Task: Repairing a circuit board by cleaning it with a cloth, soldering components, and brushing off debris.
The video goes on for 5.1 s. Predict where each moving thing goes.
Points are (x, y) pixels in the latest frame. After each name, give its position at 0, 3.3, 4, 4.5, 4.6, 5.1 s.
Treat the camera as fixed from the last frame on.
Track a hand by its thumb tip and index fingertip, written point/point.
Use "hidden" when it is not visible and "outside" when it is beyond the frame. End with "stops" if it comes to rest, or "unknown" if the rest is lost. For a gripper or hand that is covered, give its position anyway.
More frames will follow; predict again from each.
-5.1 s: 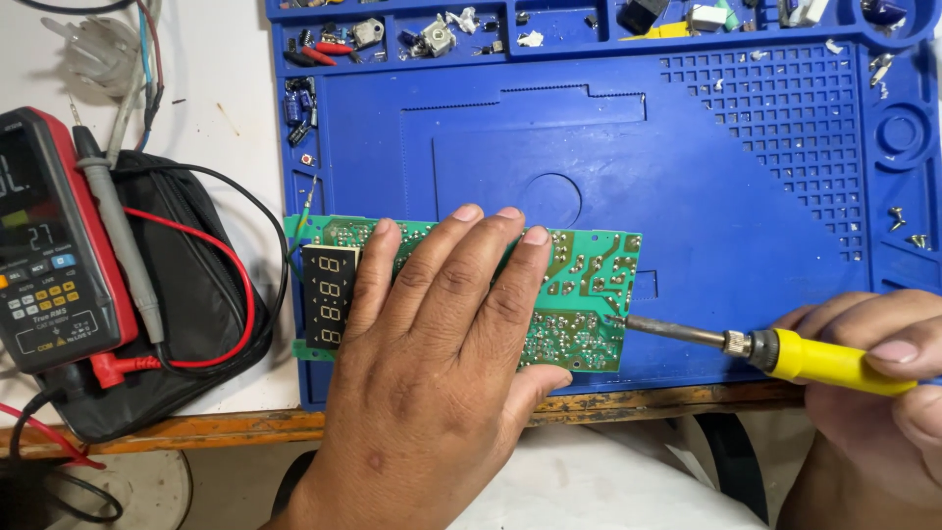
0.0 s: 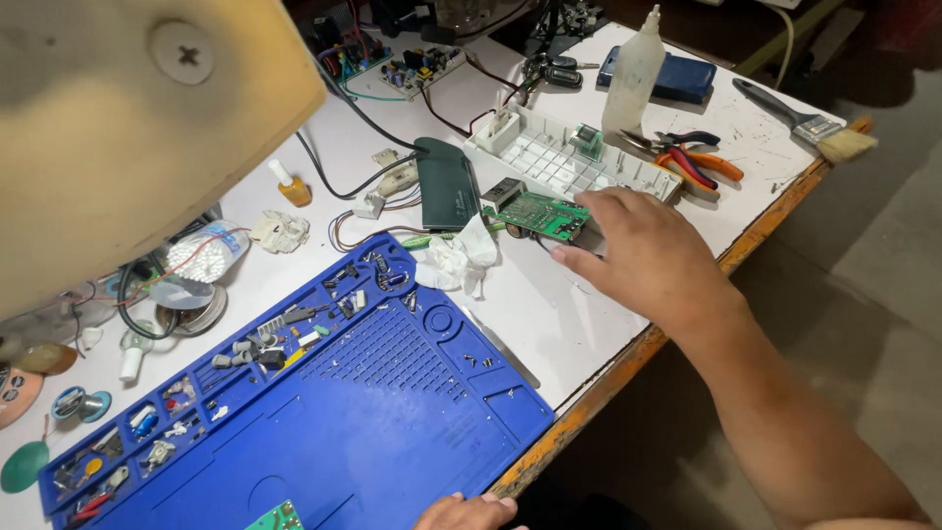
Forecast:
small green circuit board with display: (536, 212) (773, 189) outside outside outside (521, 529)
right hand: (562, 252)/(578, 206) (773, 249)/(839, 160) outside outside outside outside

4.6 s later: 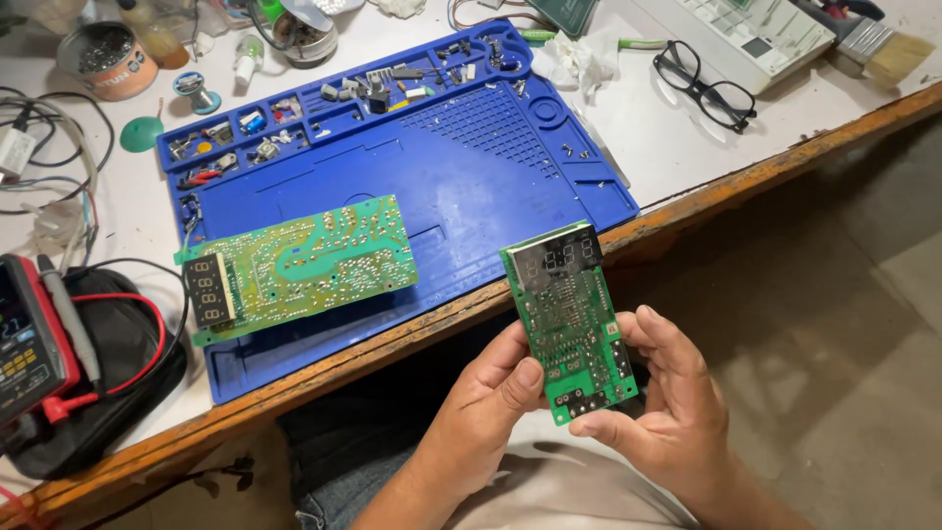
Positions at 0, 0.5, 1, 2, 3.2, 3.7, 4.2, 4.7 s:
small green circuit board with display: (570, 322) (595, 271) (591, 288) (683, 320) (655, 323) (645, 339) (629, 350) (646, 385)
black-handled paintbrush: (857, 37) (857, 37) (837, 16) (814, 405) (758, 490) (838, 436) (896, 341) (899, 355)
left hand: (537, 365)/(574, 322) (568, 279)/(610, 275) (543, 271)/(607, 280) (639, 287)/(690, 308) (597, 291)/(660, 319) (592, 289)/(655, 316) (597, 327)/(642, 344) (607, 357)/(645, 393)
right hand: (579, 431)/(650, 318) (645, 340)/(674, 273) (838, 51)/(872, 18) (759, 351)/(770, 325) (673, 433)/(654, 397) (757, 447)/(715, 419) (767, 313)/(768, 295) (856, 359)/(826, 306)

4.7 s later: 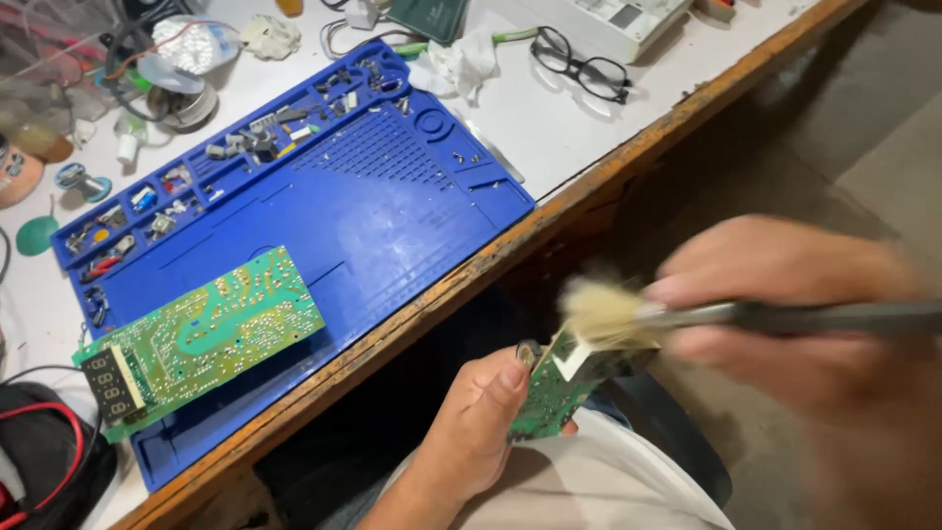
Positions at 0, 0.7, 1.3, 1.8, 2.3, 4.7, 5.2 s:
small green circuit board with display: (562, 380) (566, 332) (555, 319) (547, 321) (570, 309) outside hidden
black-handled paintbrush: (743, 317) (668, 384) (608, 462) (753, 277) (713, 305) outside hidden
left hand: (514, 364)/(570, 385) (473, 311)/(542, 326) (467, 304)/(538, 310) (471, 285)/(565, 284) (517, 249)/(607, 255) unknown
right hand: (700, 330)/(677, 281) (597, 372)/(585, 331) (572, 443)/(566, 427) (711, 297)/(691, 285) (653, 326)/(640, 319) (585, 320)/(604, 305) (551, 356)/(560, 337)

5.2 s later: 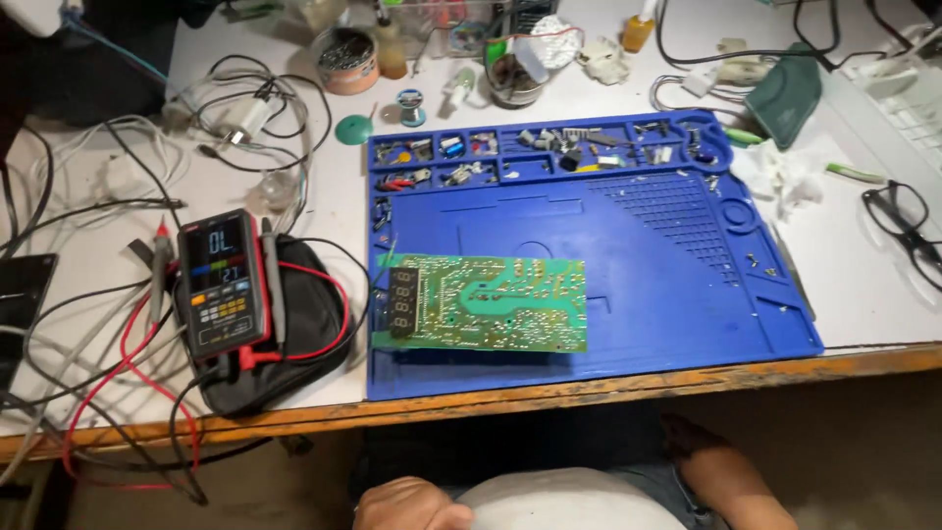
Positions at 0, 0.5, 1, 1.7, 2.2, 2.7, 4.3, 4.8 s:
large green circuit board with display: (483, 305) (483, 305) (491, 304) (500, 299) (499, 310) (521, 313) (496, 261) (496, 261)
right hand: (653, 459)/(664, 445) (642, 418)/(617, 370) (613, 360)/(617, 310) (620, 359)/(617, 302) (602, 357)/(599, 306) (607, 358)/(603, 311) outside outside

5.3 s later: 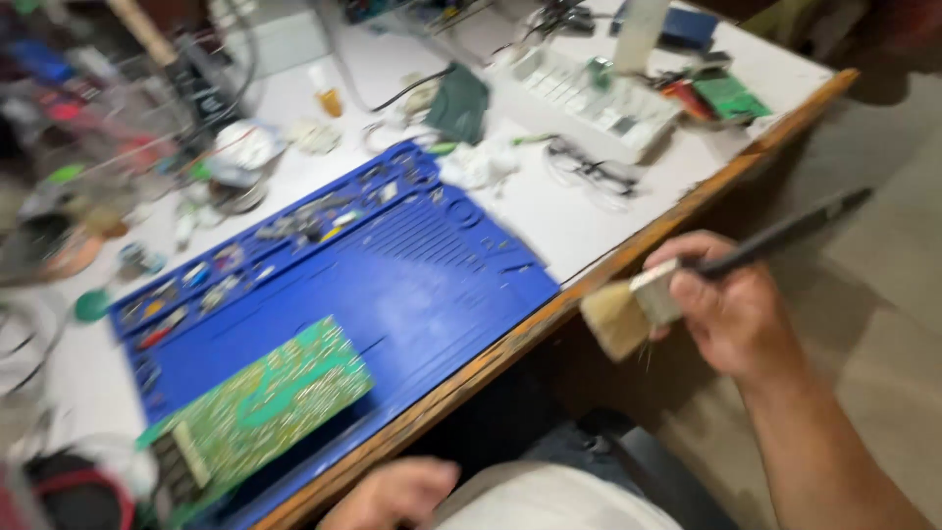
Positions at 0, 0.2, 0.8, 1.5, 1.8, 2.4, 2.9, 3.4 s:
large green circuit board with display: (258, 417) (258, 417) (276, 413) (251, 440) (255, 437) (272, 422) stops
black-handled paintbrush: (706, 271) (489, 518) (333, 337) (310, 511) (297, 480) (353, 385) (418, 345) (477, 355)
left hand: (365, 489)/(452, 451) (347, 513)/(443, 462) (265, 496)/(164, 428) (237, 508)/(154, 455) (240, 507)/(158, 458) (278, 495)/(161, 455) (268, 498)/(169, 455) (264, 501)/(166, 451)
right hand: (669, 291)/(650, 272) (458, 497)/(438, 476) (304, 373)/(297, 356) (277, 485)/(270, 467) (274, 485)/(270, 462) (357, 444)/(337, 420) (398, 347)/(394, 313) (434, 335)/(431, 327)

